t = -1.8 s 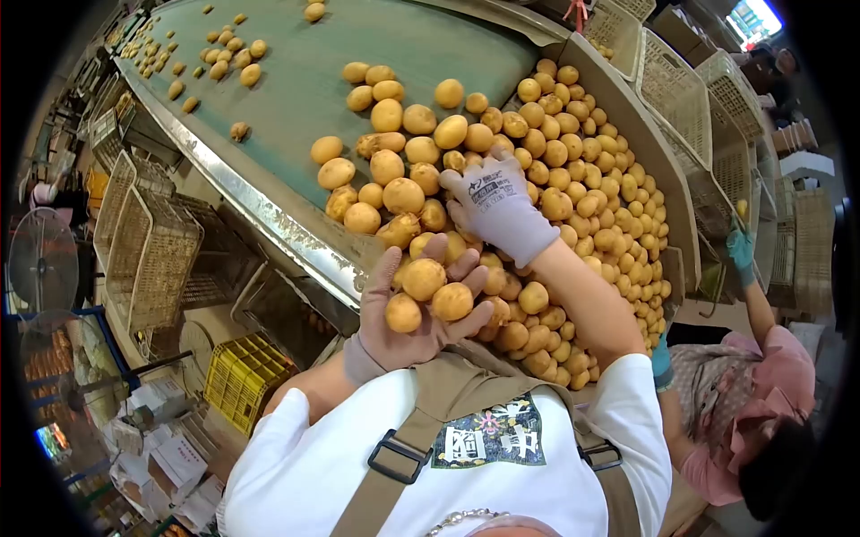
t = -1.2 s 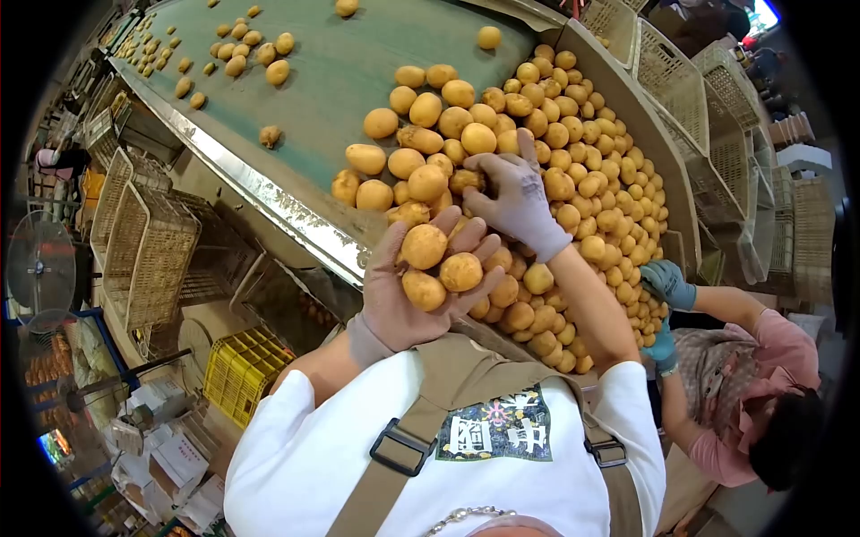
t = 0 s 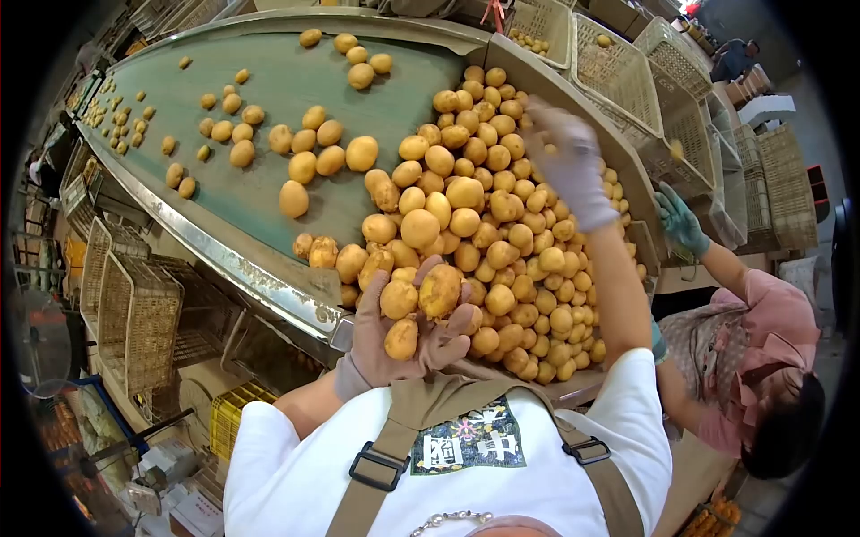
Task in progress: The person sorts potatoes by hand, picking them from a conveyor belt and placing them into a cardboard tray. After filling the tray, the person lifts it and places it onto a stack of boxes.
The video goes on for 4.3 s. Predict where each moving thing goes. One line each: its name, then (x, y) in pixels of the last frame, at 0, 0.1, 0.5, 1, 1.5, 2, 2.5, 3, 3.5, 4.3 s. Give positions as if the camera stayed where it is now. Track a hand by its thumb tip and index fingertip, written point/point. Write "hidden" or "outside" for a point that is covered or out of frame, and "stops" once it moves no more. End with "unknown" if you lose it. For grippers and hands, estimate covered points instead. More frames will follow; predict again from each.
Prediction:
handful of potatoes: (400, 315) (396, 312) (375, 301) (372, 296) (357, 296) (336, 317) (258, 373) hidden hidden hidden
scarred potato: (439, 291) (433, 286) (399, 273) (395, 266) (369, 262) (342, 286) hidden hidden hidden hidden
gouged yellow potato: hidden hidden hidden (503, 126) (412, 287) (393, 305) hidden hidden hidden hidden
small yellow potato: hidden hidden hidden hidden (467, 130) (563, 57) hidden hidden hidden hidden
oval yellow potato: hidden hidden hidden hidden hidden hidden hidden hidden (321, 250) (308, 330)
lumpy brownish potato: hidden hidden hidden hidden hidden hidden (406, 317) (406, 317) (407, 299) (349, 354)
left hand: (379, 268)/(434, 255) (367, 264)/(426, 248) (340, 261)/(389, 233) (336, 254)/(385, 225) (323, 260)/(369, 226) (298, 293)/(345, 249) (223, 391)/(234, 382) (379, 289)/(393, 254) (301, 238)/(312, 210) (296, 337)/(315, 307)
right hand: (528, 127)/(528, 105) (465, 139)/(460, 123) (487, 110)/(485, 105) (493, 127)/(498, 110) (462, 134)/(471, 124) (564, 97)/(571, 75) (479, 196)/(471, 169) (450, 213)/(445, 189) (422, 322)/(407, 310) (382, 375)/(354, 337)

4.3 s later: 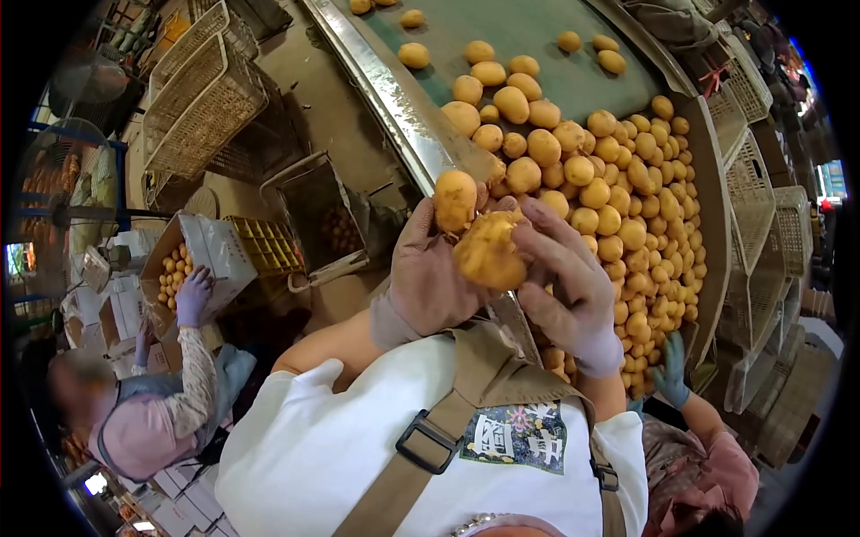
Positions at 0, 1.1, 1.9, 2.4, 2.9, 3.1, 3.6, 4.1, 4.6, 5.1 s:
pair of potatoes: hidden hidden hidden hidden (632, 314) (610, 308) (601, 281) (607, 266) (579, 246) (275, 181)
yellow potato: hidden hidden hidden hidden hidden (648, 338) (753, 373) hidden hidden hidden
large yellow potato: hidden hidden hidden hidden hidden hidden hidden (663, 296) (609, 240) hidden
smooth oval potato: hidden hidden hidden hidden hidden hidden hidden hidden (657, 210) (678, 253)
left hand: (430, 199)/(485, 184) (623, 234)/(653, 185) (679, 293)/(669, 286) (625, 294)/(631, 296) (658, 293)/(652, 314) (640, 274)/(637, 302) (618, 241)/(626, 270) (615, 220)/(639, 253) (577, 187)/(622, 212) (272, 154)/(280, 147)
right hand: (519, 293)/(519, 238) (653, 286)/(661, 285) (654, 297)/(665, 291) (668, 334)/(670, 327) (664, 337)/(675, 325) (648, 334)/(656, 324) (725, 318)/(745, 311) (656, 293)/(673, 282) (647, 212)/(658, 200) (698, 263)/(685, 234)

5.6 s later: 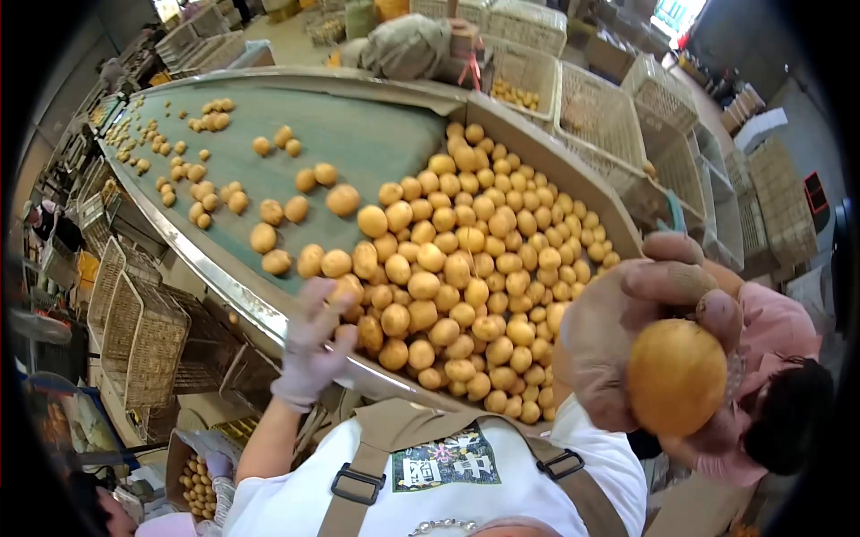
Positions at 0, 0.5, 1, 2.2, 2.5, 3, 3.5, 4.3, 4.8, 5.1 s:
yellow potato: hidden hidden (574, 314) (693, 293) hidden hidden hidden hidden hidden hidden
thin twig: hidden hidden hidden (560, 277) (554, 286) (547, 297) (542, 306) (559, 279) hidden hidden
left hand: (350, 331)/(349, 299) (346, 324)/(345, 296) (418, 328)/(437, 298) (423, 340)/(437, 309) (421, 342)/(428, 312) (428, 351)/(437, 322) (417, 359)/(429, 330) (348, 353)/(357, 329) (349, 351)/(356, 326) (345, 353)/(349, 326)
right hand: (559, 271)/(632, 247) (501, 231)/(510, 201) (540, 339)/(544, 333) (618, 254)/(630, 228) (564, 338)/(560, 329) (548, 353)/(554, 334) (565, 311)/(561, 299) (546, 291)/(549, 271) (509, 333)/(502, 314) (504, 322)/(504, 306)

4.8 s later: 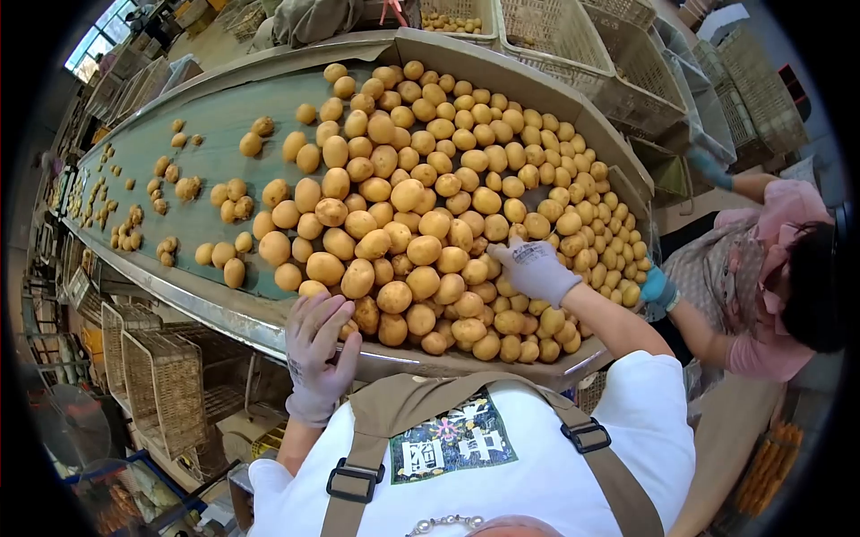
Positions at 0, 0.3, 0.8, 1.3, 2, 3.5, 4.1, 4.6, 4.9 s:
yellow potato: hidden (508, 250) (496, 171) (642, 35) hidden hidden hidden hidden hidden
blemished potato: (345, 329) (340, 330) (339, 332) (335, 332) (392, 322) (403, 323) (383, 316) (387, 315) (356, 322)
oval yellow potato: hidden hidden hidden hidden hidden (396, 293) (368, 286) (359, 291) (329, 301)
oval yellow potato: hidden hidden hidden hidden hidden hidden hidden (402, 270) (363, 274)
small yellow potato: hidden hidden hidden hidden hidden hidden (482, 205) (702, 213) hidden
left hand: (352, 335)/(350, 307) (348, 338)/(343, 310) (347, 336)/(340, 309) (343, 336)/(339, 308) (391, 279)/(418, 261) (373, 262)/(425, 260) (339, 257)/(401, 250) (326, 259)/(380, 235) (295, 273)/(345, 238)
right hand: (511, 269)/(498, 252) (502, 260)/(498, 243) (507, 185)/(488, 178) (611, 45)/(635, 13) (518, 248)/(520, 226) (493, 200)/(482, 179) (476, 219)/(473, 193) (596, 174)/(634, 99) (492, 203)/(497, 165)

